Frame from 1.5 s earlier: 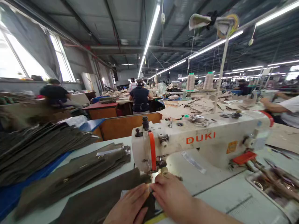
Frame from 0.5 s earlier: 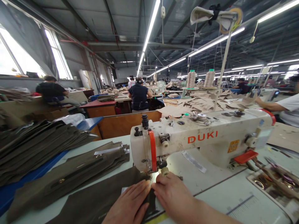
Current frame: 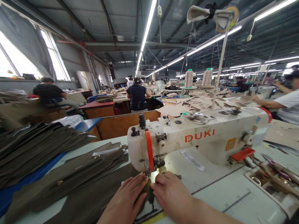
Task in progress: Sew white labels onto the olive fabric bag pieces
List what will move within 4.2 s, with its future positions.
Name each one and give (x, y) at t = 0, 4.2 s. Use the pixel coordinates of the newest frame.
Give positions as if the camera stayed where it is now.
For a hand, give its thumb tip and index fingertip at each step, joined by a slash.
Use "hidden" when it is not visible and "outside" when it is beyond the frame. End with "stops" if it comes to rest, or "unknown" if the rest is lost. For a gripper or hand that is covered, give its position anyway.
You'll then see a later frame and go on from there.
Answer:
olive fabric bag piece: (102, 196) (69, 176)
white label: (132, 182) (99, 154)
right hand: (154, 192)/(155, 194) (148, 210)/(141, 213)

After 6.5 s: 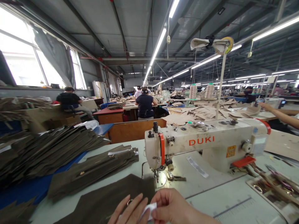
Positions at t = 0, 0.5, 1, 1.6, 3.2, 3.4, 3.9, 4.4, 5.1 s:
olive fabric bag piece: hidden (105, 206) (109, 202) (114, 197) (114, 198) (114, 197) (120, 190) (122, 186) (120, 190)
white label: (149, 211) (141, 191) (151, 196) (152, 192) (140, 195) (140, 195) (143, 187) (144, 184) (144, 184)
right hand: (147, 218)/(150, 210) (161, 209)/(154, 206) (154, 222)/(151, 215) (152, 220)/(152, 215) (157, 199)/(157, 198) (157, 198)/(158, 199) (159, 191)/(161, 193) (162, 189)/(162, 191) (162, 189)/(162, 191)

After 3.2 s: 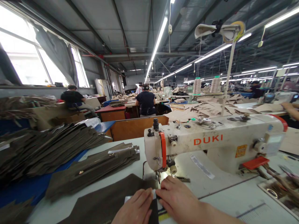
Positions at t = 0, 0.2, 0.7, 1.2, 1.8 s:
olive fabric bag piece: (112, 200) (113, 200) (119, 192) (121, 187) (119, 191)
white label: (140, 197) (140, 197) (144, 189) (144, 185) (144, 185)
left hand: (145, 210)/(155, 197) (147, 209)/(155, 196) (152, 200)/(159, 188) (157, 196)/(161, 185) (156, 195)/(159, 184)
right hand: (158, 202)/(158, 200) (159, 200)/(159, 202) (161, 193)/(162, 195) (164, 190)/(164, 192) (164, 190)/(164, 192)

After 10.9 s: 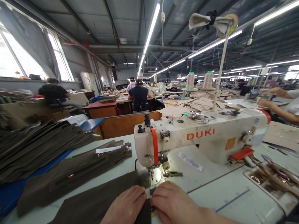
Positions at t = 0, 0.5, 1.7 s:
olive fabric bag piece: (100, 200) (103, 199) (109, 191)
white label: (147, 194) (133, 193) (137, 183)
right hand: (152, 215)/(151, 210) (150, 199)/(151, 195) (156, 185)/(156, 186)

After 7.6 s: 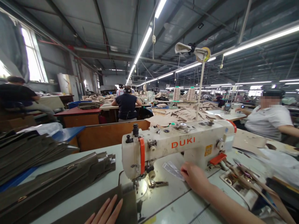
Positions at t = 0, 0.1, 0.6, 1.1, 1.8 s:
white label: (174, 171) (173, 172) outside outside (128, 212)
right hand: (184, 172)/(182, 177) (184, 171)/(182, 176) (155, 215)/(154, 223) outside/(132, 205) outside

